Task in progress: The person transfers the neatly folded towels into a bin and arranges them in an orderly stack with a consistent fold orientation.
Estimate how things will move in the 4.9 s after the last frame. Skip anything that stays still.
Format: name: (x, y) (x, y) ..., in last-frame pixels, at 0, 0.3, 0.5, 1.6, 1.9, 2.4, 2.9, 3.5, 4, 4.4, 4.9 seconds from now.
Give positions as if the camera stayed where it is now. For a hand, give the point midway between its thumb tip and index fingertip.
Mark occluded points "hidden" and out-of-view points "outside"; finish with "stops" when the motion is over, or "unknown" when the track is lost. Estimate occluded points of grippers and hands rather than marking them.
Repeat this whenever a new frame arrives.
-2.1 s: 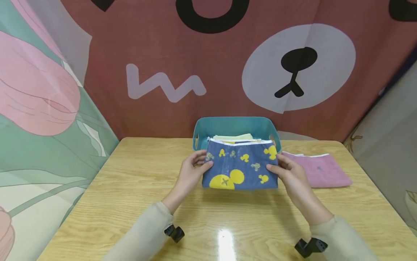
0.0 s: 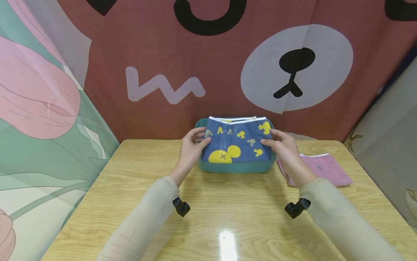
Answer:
blue towel with yellow pattern: (237, 141) (236, 137) (236, 135) (239, 136) (239, 136) (237, 138) (235, 139) (229, 147) stops
left hand: (210, 133) (210, 130) (210, 128) (213, 129) (213, 128) (211, 133) (210, 134) (211, 133) (214, 134) (217, 139) (223, 148)
right hand: (268, 133) (267, 130) (267, 129) (268, 132) (268, 132) (265, 134) (263, 134) (267, 133) (273, 134) (277, 137) (285, 144)

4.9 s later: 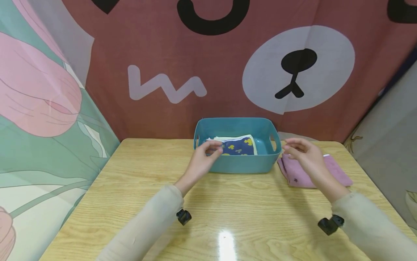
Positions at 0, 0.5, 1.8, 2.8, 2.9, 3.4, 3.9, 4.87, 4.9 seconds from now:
left hand: (224, 147) (232, 156) (264, 170) (279, 176) (279, 177) (284, 177) (287, 177) (289, 171) (289, 171)
right hand: (286, 144) (296, 147) (324, 160) (342, 163) (343, 163) (346, 163) (349, 162) (346, 163) (346, 163)

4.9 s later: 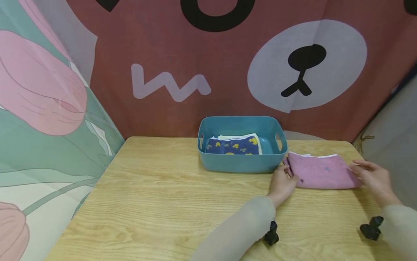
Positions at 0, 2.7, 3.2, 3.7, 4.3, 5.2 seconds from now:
pink towel with stars: (322, 171) (332, 175) (335, 178) (336, 182) (334, 186) (331, 190)
left hand: (295, 171) (308, 174) (308, 176) (306, 179) (303, 182) (295, 188)

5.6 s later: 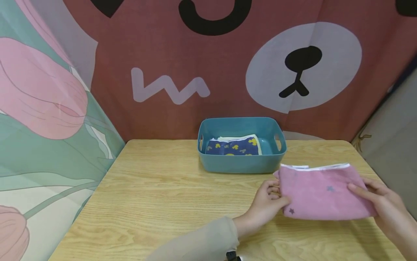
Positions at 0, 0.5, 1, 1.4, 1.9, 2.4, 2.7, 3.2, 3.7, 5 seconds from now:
pink towel with stars: (324, 193) (315, 197) (308, 198) (300, 200) (287, 202) (275, 204) (268, 205) (258, 207) (251, 207) (248, 194)
left hand: (288, 192) (278, 195) (270, 197) (262, 198) (251, 200) (240, 202) (234, 203) (225, 204) (218, 204) (215, 193)
right hand: (353, 183) (344, 187) unknown

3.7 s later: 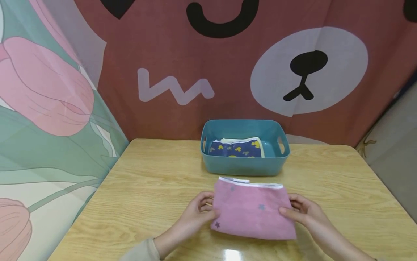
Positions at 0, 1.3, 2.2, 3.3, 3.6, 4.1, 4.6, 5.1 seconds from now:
pink towel with stars: (253, 210) (250, 196) (249, 185) (252, 175) (251, 171) (251, 164) (252, 158) (252, 153)
left hand: (220, 205) (217, 194) (217, 183) (219, 172) (219, 168) (219, 162) (219, 157) (221, 152)
right hand: (282, 203) (278, 190) (279, 179) (282, 168) (281, 165) (280, 159) (280, 153) (281, 146)

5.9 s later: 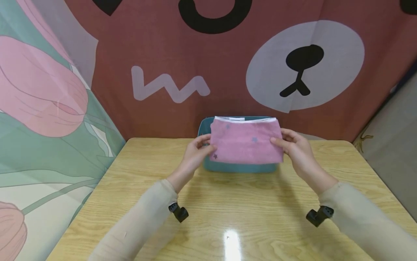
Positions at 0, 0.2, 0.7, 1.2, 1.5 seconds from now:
pink towel with stars: (246, 141) (245, 139) (244, 134) (243, 130) (243, 129)
left hand: (217, 141) (216, 138) (216, 134) (216, 130) (215, 128)
right hand: (274, 134) (274, 131) (272, 127) (271, 123) (270, 121)

